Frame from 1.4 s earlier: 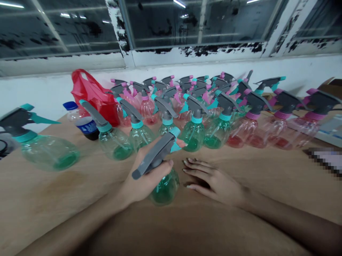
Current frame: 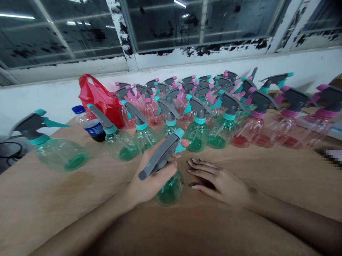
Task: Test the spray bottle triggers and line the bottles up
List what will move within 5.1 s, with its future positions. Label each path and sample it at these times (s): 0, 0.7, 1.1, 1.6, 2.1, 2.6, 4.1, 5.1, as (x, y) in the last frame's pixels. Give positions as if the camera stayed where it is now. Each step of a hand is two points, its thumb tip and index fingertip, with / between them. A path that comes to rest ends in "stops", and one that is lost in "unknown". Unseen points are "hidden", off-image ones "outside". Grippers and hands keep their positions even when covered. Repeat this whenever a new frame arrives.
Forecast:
left hand: (176, 163)/(190, 141) (174, 161)/(182, 146) (176, 162)/(185, 142) (176, 163)/(186, 140) (176, 162)/(184, 141) (175, 161)/(183, 142) (175, 161)/(183, 159) (175, 192)/(170, 162)

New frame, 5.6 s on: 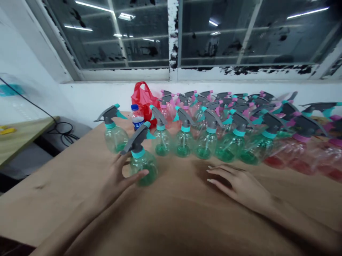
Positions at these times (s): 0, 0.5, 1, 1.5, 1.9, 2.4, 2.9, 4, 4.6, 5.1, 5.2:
green spray bottle with grey and teal trigger: (142, 158) (135, 141) (139, 136) (136, 136) (137, 130) stops
green spray bottle with grey and teal trigger: (161, 134) (161, 134) (159, 137) (158, 147) (165, 175) (211, 179) (213, 168) (215, 171) stops
left hand: (145, 168)/(139, 155) (135, 146)/(131, 136) (137, 141)/(132, 127) (132, 156)/(126, 140) (175, 187)/(170, 167) (236, 202)/(223, 169) (245, 157)/(245, 144) (233, 160)/(245, 156) (234, 160)/(243, 149) (247, 166)/(243, 144) (252, 171)/(245, 142)
right hand: (213, 180)/(208, 174) (162, 126)/(166, 115) (153, 122)/(159, 111) (154, 129)/(152, 114) (154, 180)/(158, 133) (217, 221)/(213, 175) (218, 206)/(218, 162) (229, 197)/(221, 172) (229, 194)/(220, 173) stops

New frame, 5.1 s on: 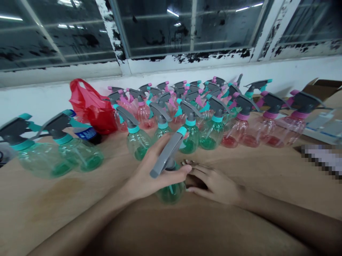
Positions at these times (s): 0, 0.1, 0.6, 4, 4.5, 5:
green spray bottle with grey and teal trigger: (170, 172) (170, 172) (170, 177) (173, 180) stops
left hand: (188, 165)/(186, 140) (192, 171)/(186, 139) (182, 165)/(186, 152) (183, 171)/(194, 145) (181, 169)/(195, 149) (180, 170)/(195, 152)

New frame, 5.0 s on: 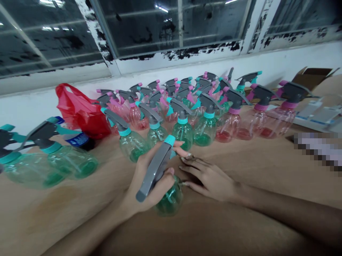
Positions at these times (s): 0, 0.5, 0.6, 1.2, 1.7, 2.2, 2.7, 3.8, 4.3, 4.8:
green spray bottle with grey and teal trigger: (165, 183) (165, 181) (165, 181) (166, 182) (166, 182) (164, 183) hidden hidden (95, 152) (93, 153)
green spray bottle with grey and teal trigger: (129, 139) (129, 139) (129, 139) (129, 139) (129, 139) (129, 139) (129, 139) (129, 139) (130, 142) (128, 147)
left hand: (171, 171)/(186, 152) (175, 166)/(187, 152) (176, 166)/(188, 150) (176, 169)/(185, 148) (176, 171)/(187, 151) (177, 165)/(182, 158) unknown
right hand: (186, 184)/(180, 168) (186, 185)/(181, 169) (186, 185)/(181, 169) (186, 184)/(180, 168) (186, 184)/(180, 168) (186, 184)/(180, 168) (186, 183)/(180, 169) (132, 162)/(136, 142) (122, 153)/(134, 129) (118, 159)/(133, 138)

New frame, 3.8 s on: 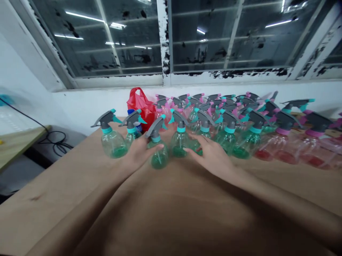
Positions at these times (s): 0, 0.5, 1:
right hand: (188, 149)/(189, 136) (175, 142)/(184, 126) (172, 145)/(182, 133)

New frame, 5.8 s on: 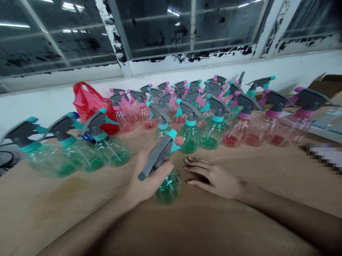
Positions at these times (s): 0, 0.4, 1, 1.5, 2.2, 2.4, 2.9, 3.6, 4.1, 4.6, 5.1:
left hand: (169, 161)/(179, 144) (170, 161)/(180, 145) (178, 157)/(184, 142) (170, 160)/(182, 146) (173, 156)/(182, 141) (175, 155)/(183, 139) (175, 155)/(183, 138) (171, 159)/(182, 151) (173, 157)/(182, 142) (170, 158)/(179, 142) (169, 160)/(182, 143)

